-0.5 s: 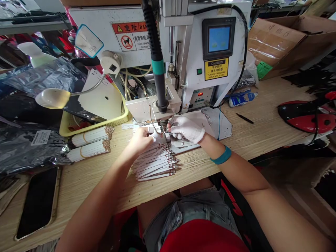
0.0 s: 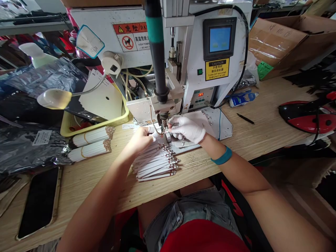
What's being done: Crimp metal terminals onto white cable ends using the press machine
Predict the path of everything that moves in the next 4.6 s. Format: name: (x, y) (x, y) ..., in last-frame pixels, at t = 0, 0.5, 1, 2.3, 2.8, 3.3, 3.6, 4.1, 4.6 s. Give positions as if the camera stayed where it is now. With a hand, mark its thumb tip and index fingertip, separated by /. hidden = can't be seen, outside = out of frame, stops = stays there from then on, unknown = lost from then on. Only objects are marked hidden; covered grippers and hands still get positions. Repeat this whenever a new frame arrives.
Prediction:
white strap: hidden hidden hidden hidden (150, 129) (155, 131) (158, 133) stops
right hand: (168, 131)/(170, 127) (168, 130)/(171, 127) (168, 130)/(171, 127) (178, 126)/(174, 126) (177, 125)/(174, 127) (172, 126)/(170, 125) (168, 131)/(168, 128) stops

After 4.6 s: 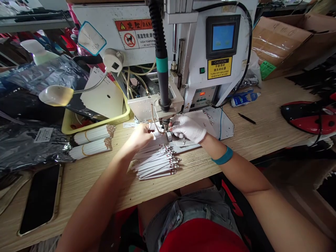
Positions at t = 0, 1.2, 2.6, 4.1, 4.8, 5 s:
white strap: hidden hidden hidden (148, 127) (154, 127) (157, 130)
left hand: (159, 136)/(156, 139) (148, 138)/(154, 136) (160, 136)/(156, 139) (148, 135)/(149, 138) (151, 134)/(155, 134) (153, 135)/(154, 137)
right hand: (169, 130)/(171, 126) (174, 123)/(172, 124) (169, 129)/(170, 127) (176, 126)/(173, 128) (170, 126)/(172, 127) (171, 128)/(172, 127)

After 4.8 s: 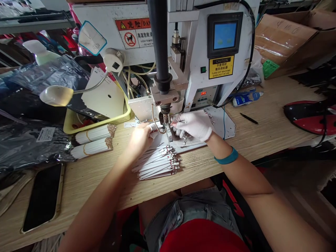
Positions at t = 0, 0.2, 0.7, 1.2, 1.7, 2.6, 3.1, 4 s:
white strap: (154, 127) (158, 130) (158, 158) (161, 146) (160, 133) stops
left hand: (152, 134)/(155, 134) (154, 135)/(155, 137) (169, 150)/(163, 154) (164, 148)/(163, 150) (158, 137)/(155, 139) (162, 137)/(158, 139) (163, 137)/(160, 139) (160, 137)/(158, 139)
right hand: (171, 126)/(173, 127) (171, 128)/(173, 127) (169, 149)/(168, 149) (170, 136)/(171, 139) (172, 131)/(170, 132) (170, 131)/(170, 129) stops

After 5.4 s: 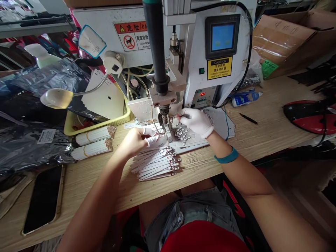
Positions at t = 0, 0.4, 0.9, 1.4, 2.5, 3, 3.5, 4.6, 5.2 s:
white strap: hidden (159, 140) (158, 140) (158, 134) (161, 133) (155, 138) hidden hidden hidden
white strap: hidden hidden hidden hidden hidden hidden (150, 130) (159, 132) (158, 132)
left hand: (157, 141)/(157, 142) (159, 143)/(159, 145) (161, 144)/(161, 145) (161, 138)/(158, 140) (162, 138)/(158, 138) (152, 142)/(156, 140) (148, 138)/(153, 137) (160, 136)/(156, 139) (162, 137)/(162, 137)
right hand: (178, 119)/(177, 118) (175, 122)/(171, 121) (176, 123)/(175, 123) (168, 128)/(175, 133) (169, 129)/(173, 134) (180, 117)/(178, 118) (175, 120)/(173, 121) (171, 130)/(171, 128) (170, 131)/(171, 127)

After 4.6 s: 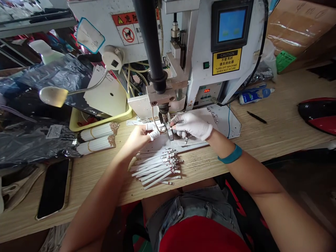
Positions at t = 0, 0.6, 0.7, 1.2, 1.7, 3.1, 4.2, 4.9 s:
left hand: (161, 134)/(157, 137) (163, 135)/(163, 135) (163, 136)/(163, 136) (158, 137)/(160, 137) (160, 136)/(158, 137) (152, 136)/(157, 134) (160, 136)/(158, 137) (156, 137)/(158, 136)
right hand: (172, 128)/(172, 127) (171, 129)/(172, 125) (171, 130)/(171, 126) (171, 129)/(171, 126) (170, 130)/(172, 125) (178, 120)/(175, 121) (171, 130)/(171, 126) (171, 129)/(172, 125)

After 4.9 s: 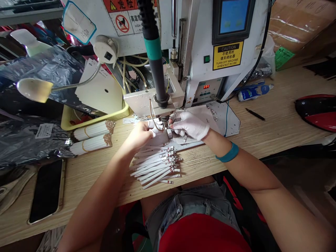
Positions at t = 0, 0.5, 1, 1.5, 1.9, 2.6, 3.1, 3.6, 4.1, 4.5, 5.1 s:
white strap: (159, 128) (156, 134) hidden hidden hidden hidden hidden hidden hidden hidden hidden
white strap: hidden hidden (153, 125) (155, 125) (159, 128) (159, 128) (159, 127) (158, 127) (152, 136) hidden hidden
white strap: hidden hidden hidden hidden hidden hidden hidden hidden hidden (151, 123) (157, 128)
right hand: (170, 127)/(171, 123) (176, 123)/(174, 121) (174, 128)/(176, 130) (175, 122)/(173, 120) (171, 126)/(171, 123) (169, 127)/(170, 123) (170, 127)/(171, 124) (169, 127)/(172, 123) (181, 114)/(175, 113) (181, 113)/(176, 113) (174, 116)/(174, 117)

